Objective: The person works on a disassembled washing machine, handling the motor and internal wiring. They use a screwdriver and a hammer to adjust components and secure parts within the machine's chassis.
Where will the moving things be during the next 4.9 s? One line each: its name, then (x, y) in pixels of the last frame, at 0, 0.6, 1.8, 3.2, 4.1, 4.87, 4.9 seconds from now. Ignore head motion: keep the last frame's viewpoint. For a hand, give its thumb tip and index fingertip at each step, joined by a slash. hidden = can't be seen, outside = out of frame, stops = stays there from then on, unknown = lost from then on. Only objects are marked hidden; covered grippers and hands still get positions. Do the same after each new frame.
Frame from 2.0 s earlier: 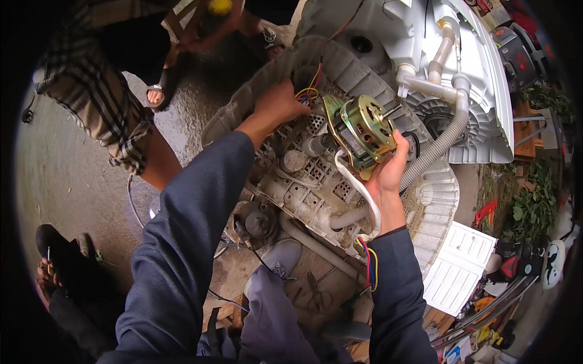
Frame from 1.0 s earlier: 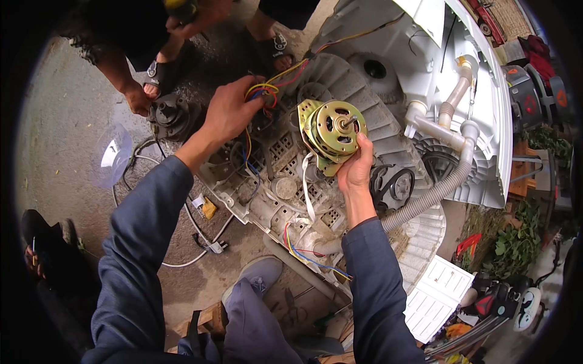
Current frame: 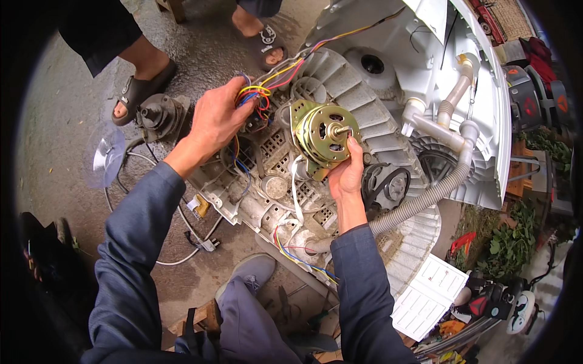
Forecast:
gold electric motor: (326, 135) (325, 133) (325, 134) (329, 129) (324, 132) (324, 153) (321, 153)
bundle of coloured wires: (255, 96) (266, 103) (270, 94) (271, 105) stops
left hand: (255, 101)/(248, 86) (275, 135)/(279, 114) (289, 119)/(293, 101) (324, 152)/(329, 100) (321, 155)/(334, 102) (330, 155)/(339, 110) (328, 152)/(336, 108)
right hand: (353, 138)/(340, 128) (344, 137)/(341, 128) (343, 135)/(341, 129) (307, 175)/(310, 161) (347, 140)/(351, 123) (352, 133)/(355, 117) (348, 130)/(351, 113)

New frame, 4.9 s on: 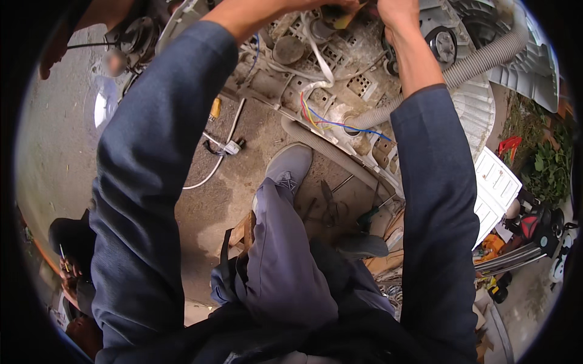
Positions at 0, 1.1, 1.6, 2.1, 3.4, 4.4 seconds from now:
gold electric motor: (341, 11) outside stops
small metal screw: hidden hidden (281, 144) (348, 42) hidden hidden
left hand: outside (282, 140)/(283, 133) (286, 147)/(287, 134) (296, 143)/(297, 117) (230, 160)/(232, 153) (251, 176)/(254, 170)
right hand: outside (293, 174)/(286, 170) (289, 150)/(287, 139) (361, 49)/(360, 42) (333, 14)/(352, 15) (350, 23)/(350, 21)

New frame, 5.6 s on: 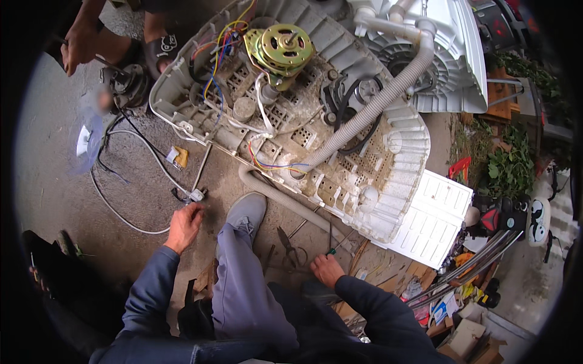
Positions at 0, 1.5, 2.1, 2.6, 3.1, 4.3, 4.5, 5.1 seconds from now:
green-handled screwdriver: (333, 250) (337, 30) (345, 27) (346, 37) (348, 40) hidden hidden hidden
left hand: (200, 214)/(200, 209) (320, 63)/(319, 57) (321, 62)/(318, 55) (318, 68)/(314, 63) (354, 69)/(338, 2) (396, 71)/(396, 55) (385, 50)/(380, 46) (394, 88)/(397, 80)
right hand: (317, 270)/(317, 266) outside (371, 1)/(389, 0) (377, 17)/(389, 1) (351, 5)/(396, 22) outside outside outside

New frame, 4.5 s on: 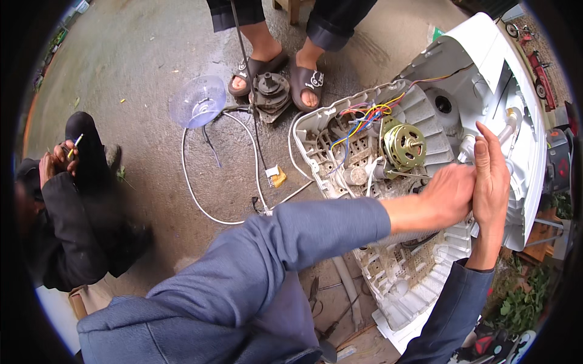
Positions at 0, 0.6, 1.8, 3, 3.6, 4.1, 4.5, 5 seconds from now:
left hand: (477, 191)/(475, 186) (469, 217)/(473, 211) (475, 203)/(470, 197) (483, 183)/(481, 180) (475, 197)/(475, 191) (479, 202)/(476, 195) (473, 202)/(471, 200) (480, 203)/(482, 192)
right hand: (481, 139)/(481, 126) (476, 150)/(471, 132) (482, 140)/(475, 135) unknown

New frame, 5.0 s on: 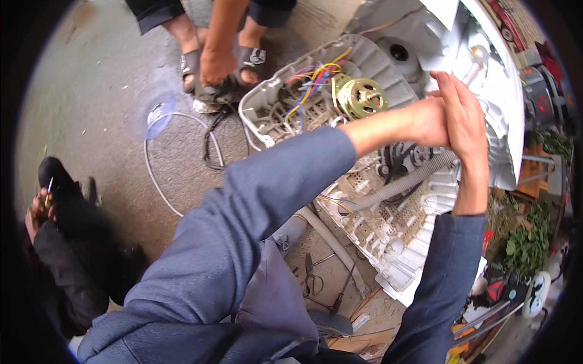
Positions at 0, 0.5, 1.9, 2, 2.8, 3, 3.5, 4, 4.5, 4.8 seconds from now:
green-handled screwdriver: hidden (389, 124) (390, 124) (392, 125) (381, 128) (385, 126) (385, 125) (379, 127) (375, 129) (380, 128)
left hand: (458, 148)/(458, 136) (455, 136)/(447, 133) (435, 138)/(443, 133) (439, 130)/(446, 122) (459, 130)/(455, 101) (448, 128)/(455, 121) (456, 116)/(454, 106) (448, 128)/(441, 113) (454, 128)/(448, 115) (453, 125)/(444, 119)
right hand: (446, 80)/(439, 82) (435, 63)/(427, 58) (412, 66)/(415, 70) (415, 64)/(417, 67) (414, 68)/(420, 67) (415, 80)/(416, 69) (410, 61)/(418, 60) (415, 55)/(419, 68) (423, 58)/(425, 69) (425, 63)/(425, 67)

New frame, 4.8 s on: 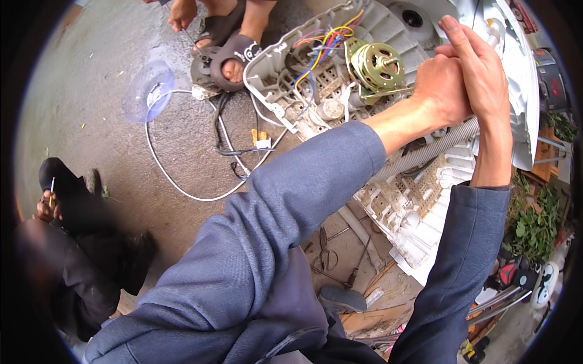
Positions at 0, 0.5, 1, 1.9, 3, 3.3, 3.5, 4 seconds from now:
green-handled screwdriver: (394, 92) hidden hidden (435, 156) (358, 259) (353, 259) stops
left hand: (473, 91)/(462, 84) (474, 88)/(470, 76) (475, 89)/(471, 77) (283, 191)/(289, 189) (250, 207)/(254, 207) (237, 204)/(241, 204) (239, 204)/(243, 204) (235, 208)/(236, 208)
right hand: (443, 21)/(440, 27) (442, 14)/(437, 21) (443, 17)/(438, 24) (501, 120)/(454, 130) (330, 239)/(332, 241) (330, 232)/(332, 237) (331, 231)/(335, 234) (296, 264)/(298, 266)

